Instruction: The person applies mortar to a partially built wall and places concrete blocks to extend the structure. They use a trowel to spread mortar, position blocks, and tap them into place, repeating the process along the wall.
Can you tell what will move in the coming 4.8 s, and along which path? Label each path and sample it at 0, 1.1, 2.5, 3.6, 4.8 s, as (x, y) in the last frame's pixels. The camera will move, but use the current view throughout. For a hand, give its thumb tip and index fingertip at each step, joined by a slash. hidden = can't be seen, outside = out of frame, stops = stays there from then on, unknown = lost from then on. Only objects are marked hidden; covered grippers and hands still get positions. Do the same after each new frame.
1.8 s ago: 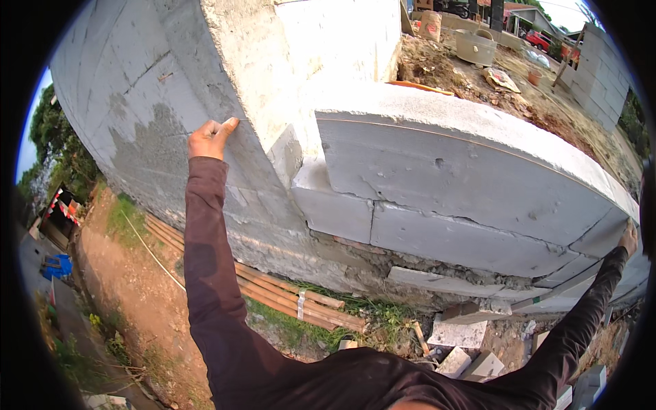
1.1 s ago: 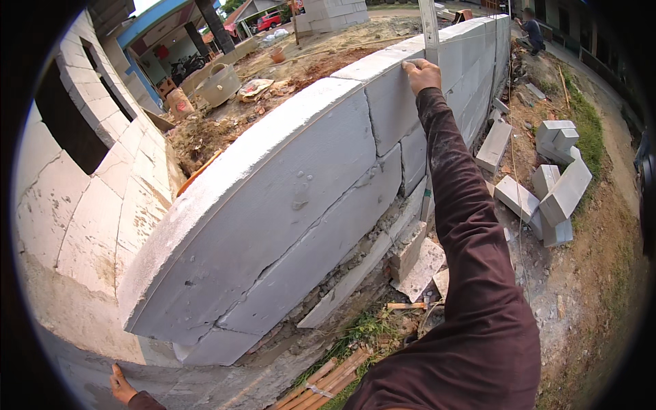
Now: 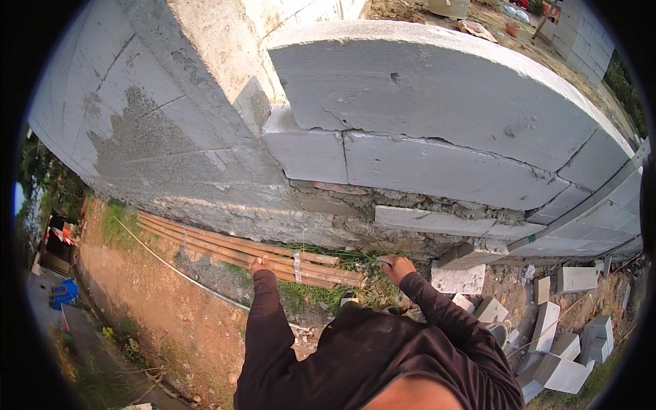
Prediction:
left hand: (265, 256)/(259, 261) (226, 199)/(220, 203) (379, 351)/(371, 351) (395, 398)/(384, 400) outside
right hand: (383, 265)/(384, 257) (412, 377)/(414, 379) outside (513, 383)/(510, 385) outside

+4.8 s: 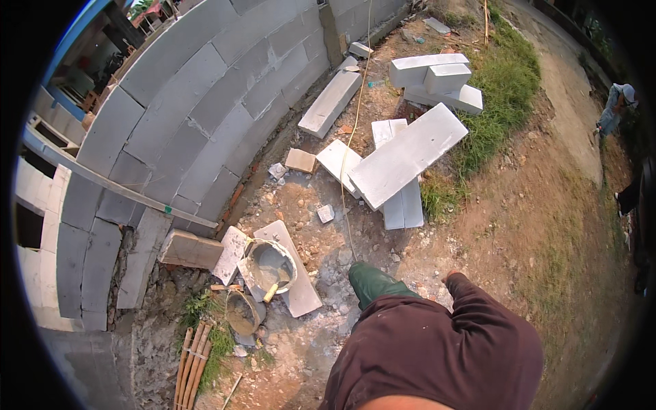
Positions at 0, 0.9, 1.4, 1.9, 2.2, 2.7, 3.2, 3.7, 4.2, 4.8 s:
small grey concrete block: (348, 64) (348, 64) (348, 64) (348, 64) (348, 64) (348, 64) (350, 71) (348, 68) (349, 62) (416, 20)
left hand: (327, 363)/(328, 368) (421, 199)/(410, 201) (437, 209)/(429, 217) (425, 140)/(419, 149) (430, 101)/(424, 110) (394, 68)/(382, 69) (373, 66)/(364, 68) (375, 63)/(367, 64) (384, 64)/(376, 65) (394, 80)/(385, 83)
right hand: (440, 282)/(448, 277) (545, 212)/(544, 215) (522, 146)/(523, 150) (501, 107)/(503, 109) (463, 59)/(465, 62) (393, 52)/(395, 59) (351, 64)/(358, 67) (354, 68)/(357, 63) (358, 65)/(354, 57) (429, 28)/(427, 21)

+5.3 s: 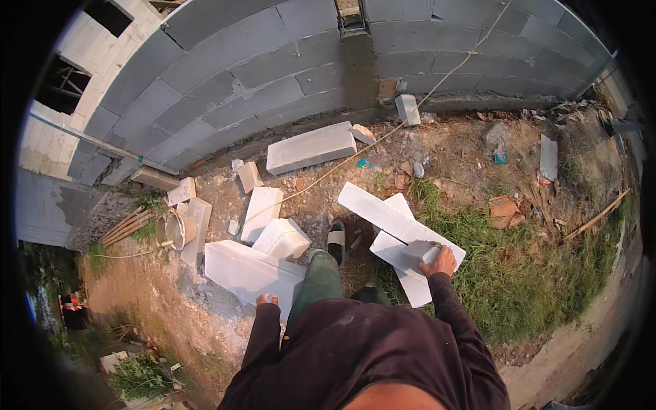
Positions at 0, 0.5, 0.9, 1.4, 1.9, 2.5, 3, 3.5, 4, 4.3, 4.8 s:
small grey concrete block: (421, 256) (362, 282) (244, 330) (191, 362) (161, 354) (144, 326) (112, 269) (94, 229) (71, 181) (72, 169) (78, 164)
left hand: (275, 293)/(267, 291) (291, 335)/(289, 333) (260, 369)/(260, 367) (205, 367)/(190, 356) (165, 355)/(163, 362) (145, 326)/(143, 336) (117, 273)/(111, 275) (98, 233)/(91, 235) (120, 238)/(119, 241) (130, 253)/(132, 258) (126, 244)/(126, 245)
right hand: (424, 263)/(444, 248) (388, 282)/(407, 263) (255, 328)/(250, 300) (195, 363)/(182, 349) (147, 329)/(145, 318) (143, 272)/(149, 264) (110, 265)/(112, 254) (92, 232)/(92, 221) (64, 189)/(60, 180) (64, 176)/(61, 167) (70, 167)/(68, 159)

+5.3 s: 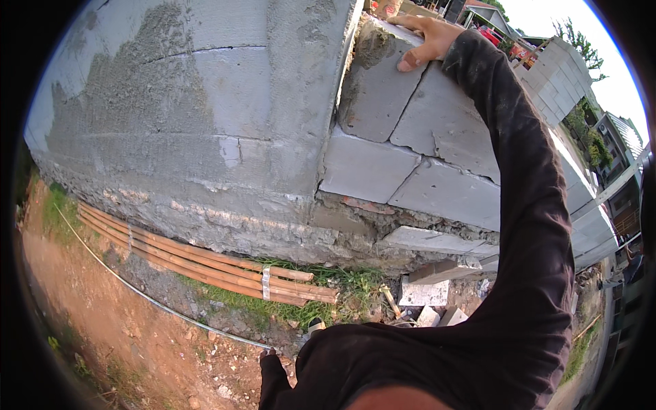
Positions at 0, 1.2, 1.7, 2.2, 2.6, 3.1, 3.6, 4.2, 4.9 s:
small grey concrete block: (379, 82) (383, 82) (386, 86) (386, 84) (399, 165) (423, 307) (415, 335) (417, 349) (412, 355)
left hand: (274, 348)/(266, 350) (264, 343)/(269, 346) (279, 355)/(271, 353) (278, 339)/(270, 339) (319, 289)/(271, 249) (419, 326)/(405, 274) (421, 336)/(407, 314) (417, 345)/(412, 342) (415, 355)/(406, 346)
right hand: (406, 66)/(394, 21) (389, 19)/(394, 28) (402, 71)/(399, 28) (403, 65)/(395, 26) (436, 173)/(413, 78) (440, 311)/(438, 265) (483, 372)/(480, 372) (439, 365)/(444, 367) (454, 364)/(454, 367)

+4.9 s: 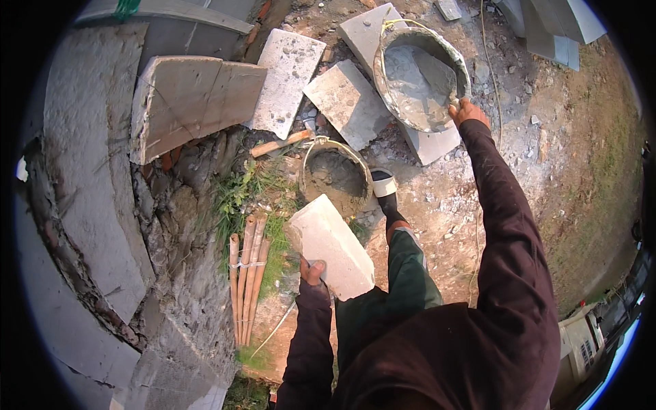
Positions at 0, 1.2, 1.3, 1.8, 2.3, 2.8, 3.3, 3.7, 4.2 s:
small grey concrete block: (331, 247) (233, 322) (236, 334) (269, 338) (243, 315) (249, 311) (245, 318) (247, 313) (222, 332)
mortar trowel with pale handle: (439, 80) (144, 364) (121, 382) (113, 393) (115, 407) (108, 400) (106, 401) outside (110, 382)
left hand: (320, 265)/(314, 239) (231, 334)/(225, 312) (235, 345)/(231, 328) (269, 348)/(272, 340) (243, 326)/(247, 316) (247, 321)/(251, 312) (242, 327)/(245, 318) (242, 323)/(248, 313) (223, 343)/(222, 327)
right hand: (449, 110)/(460, 107) outside/(184, 406) outside/(138, 408) (128, 404)/(116, 400) outside unknown

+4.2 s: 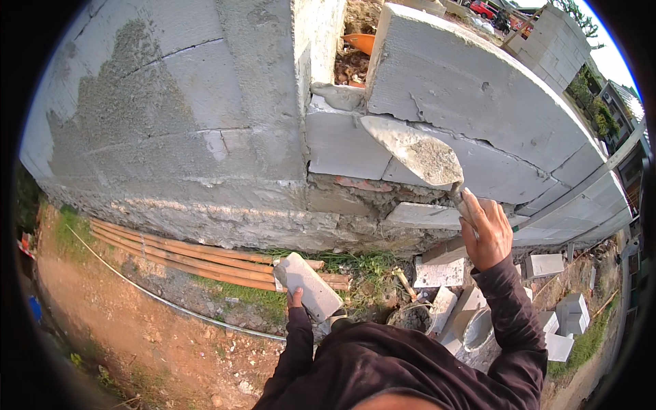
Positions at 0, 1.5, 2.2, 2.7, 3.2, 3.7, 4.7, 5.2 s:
small grey concrete block: (308, 287) (397, 352) (303, 382) (296, 382) (289, 381) (282, 381) (406, 318) (449, 323)
mortar trowel with pale handle: (420, 156) (479, 331) (367, 148) (309, 84) (324, 72) (308, 92) (492, 343) (469, 326)
left hand: (297, 290)/(299, 282) (398, 352)/(387, 342) (299, 387)/(285, 384) unknown
right hand: (470, 221)/(462, 195) (474, 351)/(471, 351) (371, 226)/(366, 203) (272, 158)/(303, 131) (271, 135)/(304, 112) (251, 141)/(293, 119) (482, 361)/(485, 362) (465, 336)/(466, 336)

